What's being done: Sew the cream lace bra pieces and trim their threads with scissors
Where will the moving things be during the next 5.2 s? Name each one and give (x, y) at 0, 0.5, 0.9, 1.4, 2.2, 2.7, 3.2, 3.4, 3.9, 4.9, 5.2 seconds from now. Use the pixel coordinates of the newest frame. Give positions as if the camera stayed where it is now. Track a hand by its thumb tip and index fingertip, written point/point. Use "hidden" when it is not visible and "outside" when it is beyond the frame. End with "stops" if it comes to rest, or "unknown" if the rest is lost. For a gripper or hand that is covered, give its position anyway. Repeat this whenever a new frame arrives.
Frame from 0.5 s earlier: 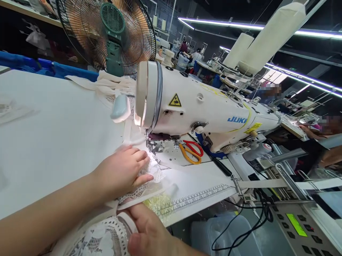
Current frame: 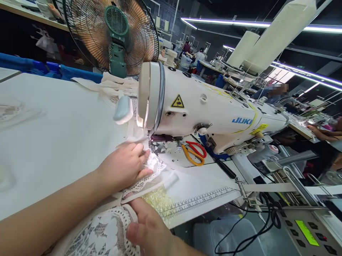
cream lace bra piece: (120, 206) (99, 202) (100, 182) (107, 162) (112, 152) (109, 171) (106, 180) (105, 178) (120, 177) (128, 172) (129, 168)
left hand: (151, 170)/(147, 154) (136, 180)/(151, 178) (142, 203)/(156, 185) (144, 177)/(155, 172) (143, 153)/(151, 152) (141, 151)/(138, 154) (141, 153)/(128, 159) (137, 151)/(122, 156) (133, 153)/(130, 157) (132, 155)/(142, 149) (134, 146)/(142, 144)
right hand: (120, 242)/(104, 202) (154, 207)/(144, 193) (165, 193)/(155, 186) (163, 178)/(158, 178) (163, 176)/(154, 166) (164, 179)/(155, 167) (114, 221)/(120, 184) (123, 199)/(126, 192) (139, 187)/(141, 195) (151, 174)/(150, 165) (151, 168)/(151, 167)

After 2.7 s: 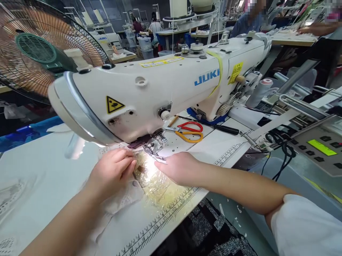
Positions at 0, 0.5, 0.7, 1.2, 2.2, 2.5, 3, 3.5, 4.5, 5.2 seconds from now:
cream lace bra piece: (115, 196) outside outside (99, 237) (118, 205) (118, 198) (124, 185) (124, 164) (121, 156) (85, 170)
left hand: (134, 163)/(136, 166) (129, 168)/(123, 178) (128, 166)/(118, 178) (131, 167)/(131, 172) (134, 169)/(142, 157) (130, 160)/(138, 154) (139, 189)/(133, 165) (131, 174)/(124, 153) (121, 153)/(115, 150) (158, 201)/(152, 208)
right hand: (171, 172)/(159, 167) (139, 231)/(130, 200) (141, 210)/(142, 202) (151, 192)/(156, 197) (157, 176)/(155, 167) (154, 171)/(156, 168) (169, 176)/(163, 175) (165, 172)/(153, 161) (175, 174)/(167, 175) (176, 194)/(169, 192)

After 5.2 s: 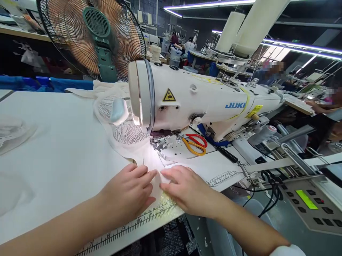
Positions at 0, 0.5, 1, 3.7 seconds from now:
cream lace bra piece: (128, 134) (127, 133) (124, 130) (129, 125)
cream lace bra piece: (12, 156) (12, 156) (12, 156) outside
left hand: (151, 193)/(142, 198) (153, 204)/(162, 187) (147, 185)/(158, 176) outside
right hand: (168, 193)/(161, 190) (171, 196)/(163, 191) (167, 182)/(160, 180) unknown

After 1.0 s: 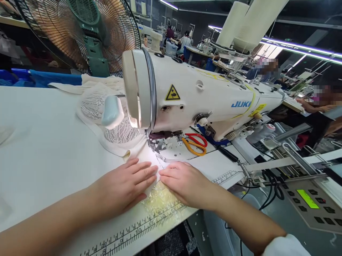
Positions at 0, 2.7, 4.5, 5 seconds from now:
cream lace bra piece: (119, 132) (122, 125) stops
cream lace bra piece: (5, 139) hidden hidden outside
left hand: (147, 191)/(158, 181) outside unknown

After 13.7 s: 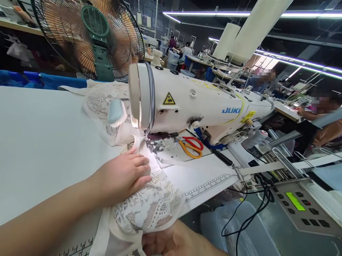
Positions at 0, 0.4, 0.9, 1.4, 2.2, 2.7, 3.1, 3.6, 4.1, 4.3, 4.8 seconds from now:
cream lace bra piece: (140, 213) (133, 203) (128, 199) (122, 195) (118, 211) (114, 203) (110, 187) (111, 174) (109, 174) (111, 173) (108, 182)
left hand: (150, 175)/(147, 177) (148, 169)/(149, 171) (151, 166)/(150, 163) (146, 165)/(145, 152) (144, 193)/(148, 199) (146, 183)/(156, 180) (143, 171)/(153, 171) (140, 157)/(149, 157) (137, 148)/(143, 148) (137, 145)/(139, 147) (144, 163)/(130, 166)

